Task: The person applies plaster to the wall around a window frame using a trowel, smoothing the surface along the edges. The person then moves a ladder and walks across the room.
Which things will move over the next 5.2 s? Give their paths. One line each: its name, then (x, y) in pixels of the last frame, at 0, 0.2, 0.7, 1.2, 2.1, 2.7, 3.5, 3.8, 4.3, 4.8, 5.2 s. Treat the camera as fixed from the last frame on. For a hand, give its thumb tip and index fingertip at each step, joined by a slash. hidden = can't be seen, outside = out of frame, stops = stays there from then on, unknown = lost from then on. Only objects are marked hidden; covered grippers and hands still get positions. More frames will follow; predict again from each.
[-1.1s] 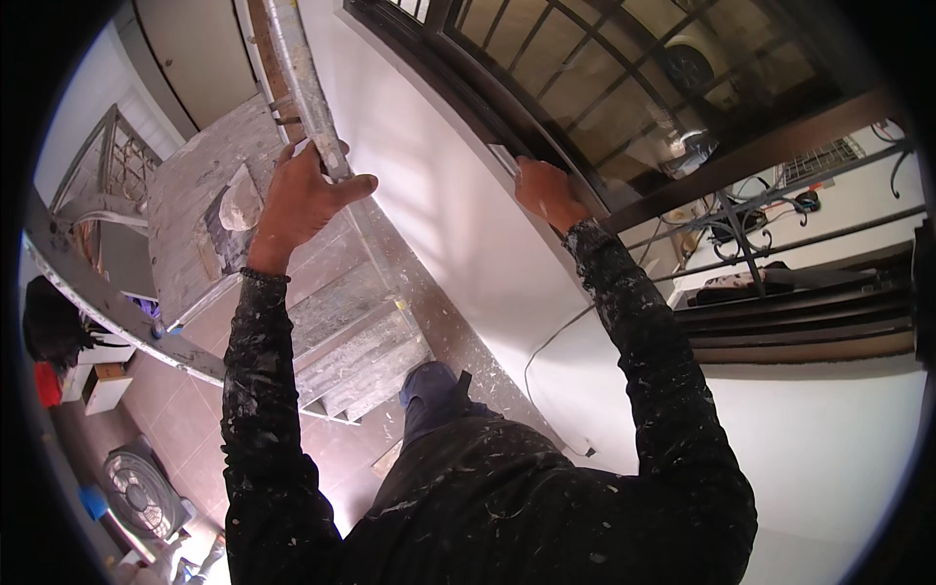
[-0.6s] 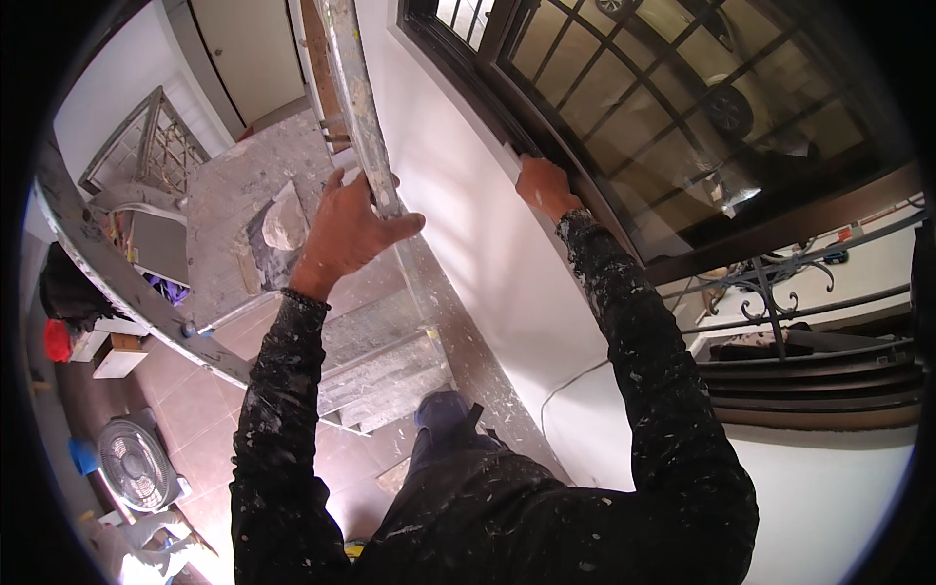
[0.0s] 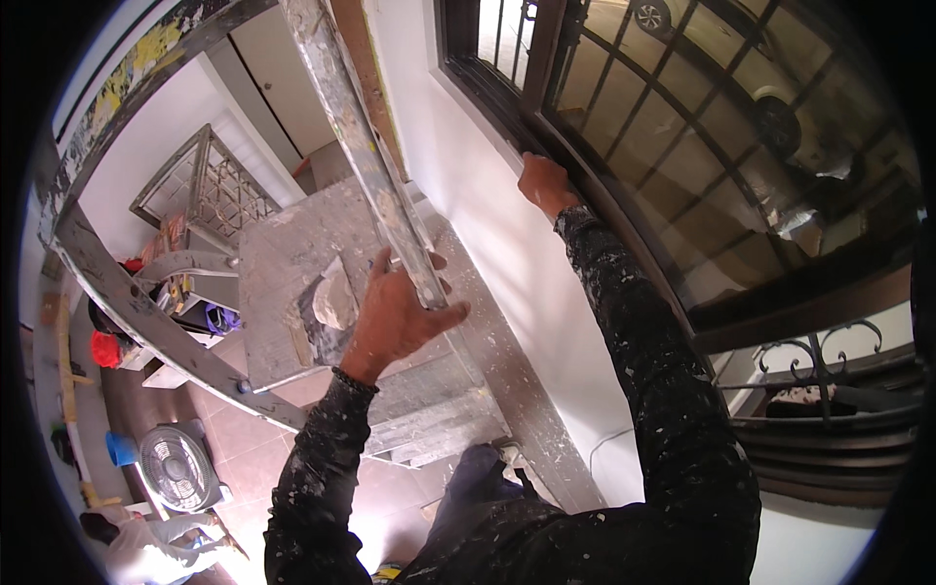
small metal plastering trowel: (518, 151) (499, 133) (468, 108) (425, 147) (551, 442) (549, 381) hidden hidden hidden hidden hidden
left hand: (457, 312)/(437, 272) (458, 316)/(439, 272) (465, 324)/(442, 281) (462, 329)/(438, 285) (440, 296)/(425, 266) (451, 284)/(431, 258) (471, 270)/(457, 240) (474, 271)/(463, 240) (473, 258)/(448, 228) (475, 272)/(447, 214) (450, 415)/(455, 382)
right hand: (527, 171)/(527, 168) (510, 151)/(510, 151) (479, 117)/(479, 118) (428, 166)/(428, 167) (557, 452)/(558, 453) (555, 401)/(559, 398) (526, 584)/(529, 584) (551, 558)/(556, 556) (543, 557)/(550, 553) (498, 584)/(505, 582) outside

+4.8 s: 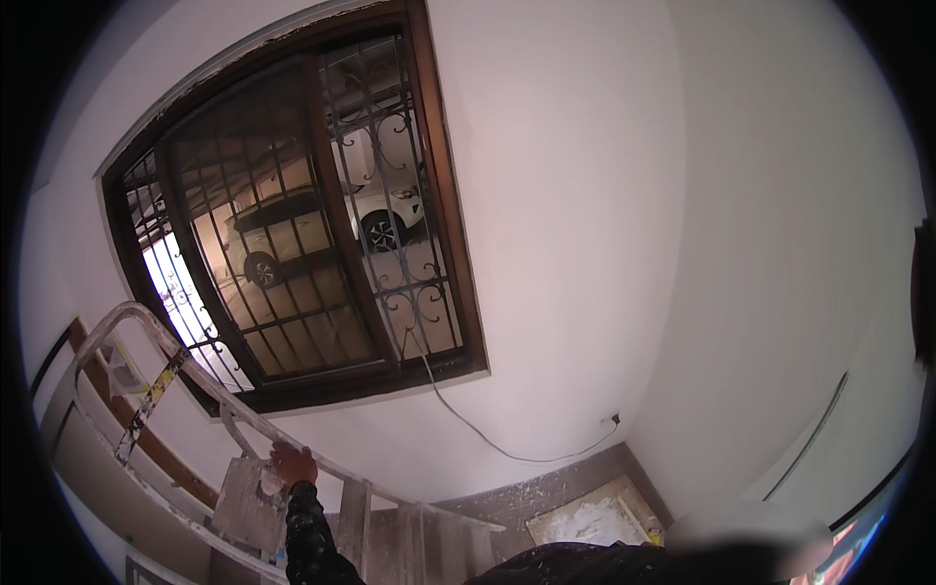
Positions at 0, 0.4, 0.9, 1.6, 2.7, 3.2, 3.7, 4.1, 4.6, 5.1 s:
small metal plastering trowel: hidden hidden hidden hidden hidden (361, 562) (265, 500) hidden hidden hidden
left hand: (307, 449)/(274, 443) (371, 498)/(348, 480) outside outside outside outside outside outside unknown
right hand: (611, 528)/(614, 523) (655, 583)/(659, 579) outside outside outside (375, 570)/(371, 558) (285, 506)/(278, 499) outside unknown

